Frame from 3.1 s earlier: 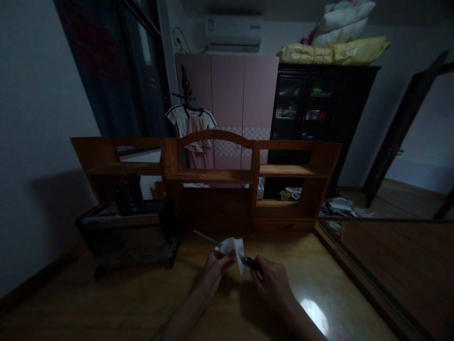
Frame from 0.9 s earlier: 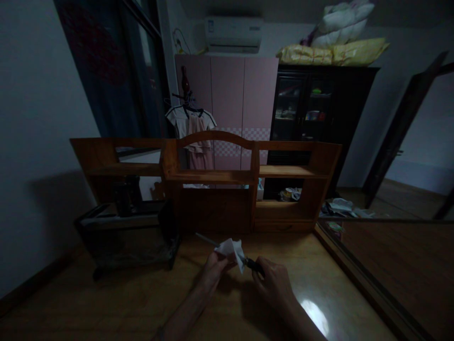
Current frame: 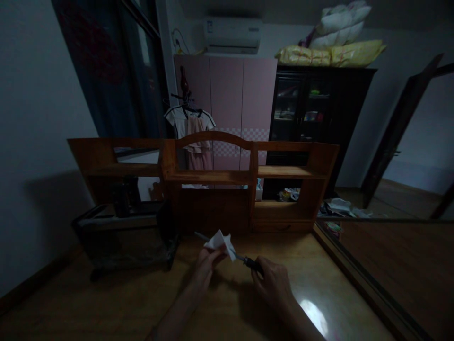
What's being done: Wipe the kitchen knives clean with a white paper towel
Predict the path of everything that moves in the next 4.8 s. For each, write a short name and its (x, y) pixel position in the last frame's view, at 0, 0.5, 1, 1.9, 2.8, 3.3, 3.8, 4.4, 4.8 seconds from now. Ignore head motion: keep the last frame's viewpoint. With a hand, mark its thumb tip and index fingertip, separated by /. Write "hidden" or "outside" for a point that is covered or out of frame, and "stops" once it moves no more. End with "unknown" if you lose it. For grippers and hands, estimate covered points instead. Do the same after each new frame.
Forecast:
white paper towel: (221, 242) (229, 246) (230, 250) (223, 243) (223, 240) (223, 247) (224, 245) (228, 248) (223, 245)
left hand: (224, 247)/(224, 240) (232, 252)/(231, 242) (236, 257)/(234, 246) (229, 249)/(228, 243) (226, 250)/(225, 243) (224, 249)/(221, 237) (227, 251)/(227, 244) (235, 255)/(235, 251) (229, 247)/(228, 243)

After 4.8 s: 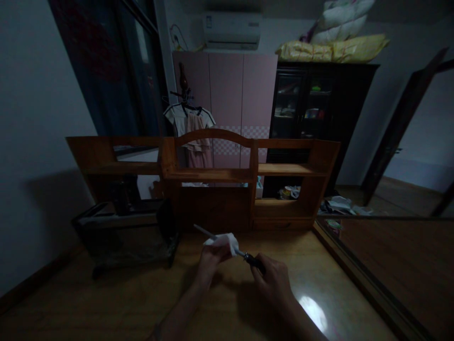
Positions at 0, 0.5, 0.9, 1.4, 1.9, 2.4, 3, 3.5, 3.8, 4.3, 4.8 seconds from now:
white paper towel: (223, 242) (229, 244) (230, 245) (217, 237) (227, 244) (221, 239) (213, 234) (216, 235) (211, 232) (196, 230) (219, 238)
left hand: (229, 245)/(228, 240) (232, 251)/(232, 248) (233, 251)/(233, 245) (222, 241)/(222, 238) (231, 249)/(231, 241) (225, 244)/(224, 239) (217, 240)/(215, 235) (220, 241)/(218, 236) (215, 237)/(213, 235) (200, 236)/(199, 233) (224, 245)/(224, 240)

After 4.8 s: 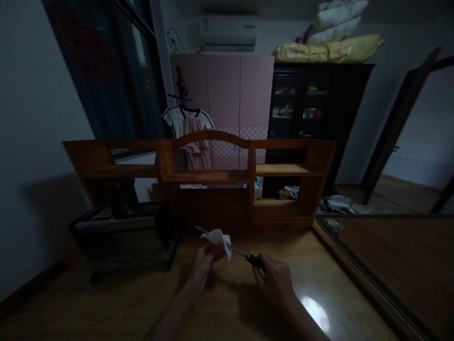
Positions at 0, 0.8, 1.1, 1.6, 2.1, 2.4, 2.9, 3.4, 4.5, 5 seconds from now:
white paper towel: (218, 240) (222, 240) (218, 238) (205, 232) (204, 232) (222, 242) (226, 244) (225, 242) (205, 233) (217, 236)
left hand: (223, 247)/(223, 242) (226, 249)/(226, 244) (223, 245)/(221, 244) (211, 239)/(208, 237) (210, 239)/(209, 236) (226, 248)/(226, 242) (229, 251)/(230, 245) (228, 251)/(228, 244) (210, 239)/(209, 239) (221, 244)/(221, 238)

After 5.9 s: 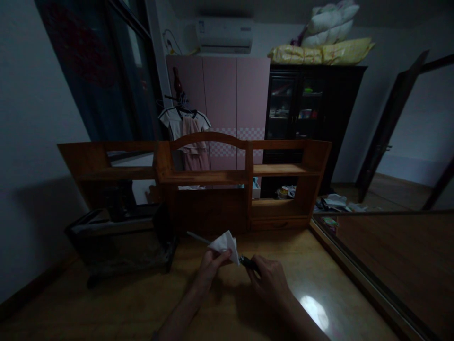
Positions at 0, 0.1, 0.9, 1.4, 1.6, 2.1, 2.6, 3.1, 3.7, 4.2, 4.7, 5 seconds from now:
white paper towel: (225, 244) (225, 245) (226, 246) (226, 245) (226, 245) (214, 238) (228, 246) (231, 251) (229, 248) (228, 248) stops
left hand: (230, 250)/(230, 246) (230, 251)/(230, 249) (228, 251)/(229, 248) (229, 250)/(230, 250) (229, 250)/(229, 249) (218, 245)/(215, 244) (232, 257)/(231, 249) (234, 258)/(235, 250) (232, 256)/(233, 251) (232, 256)/(231, 249) (231, 254)/(231, 249) (230, 253)/(230, 248)

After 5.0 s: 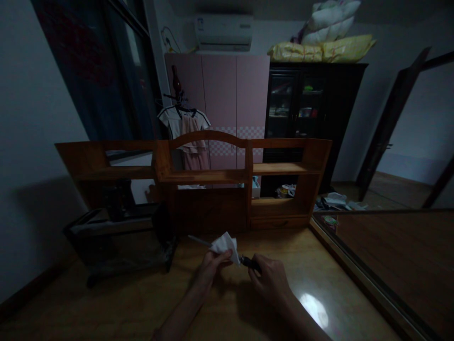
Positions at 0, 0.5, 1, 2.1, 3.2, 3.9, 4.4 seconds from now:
white paper towel: (226, 245) (225, 245) hidden (225, 245) (199, 232) (229, 246) (231, 250)

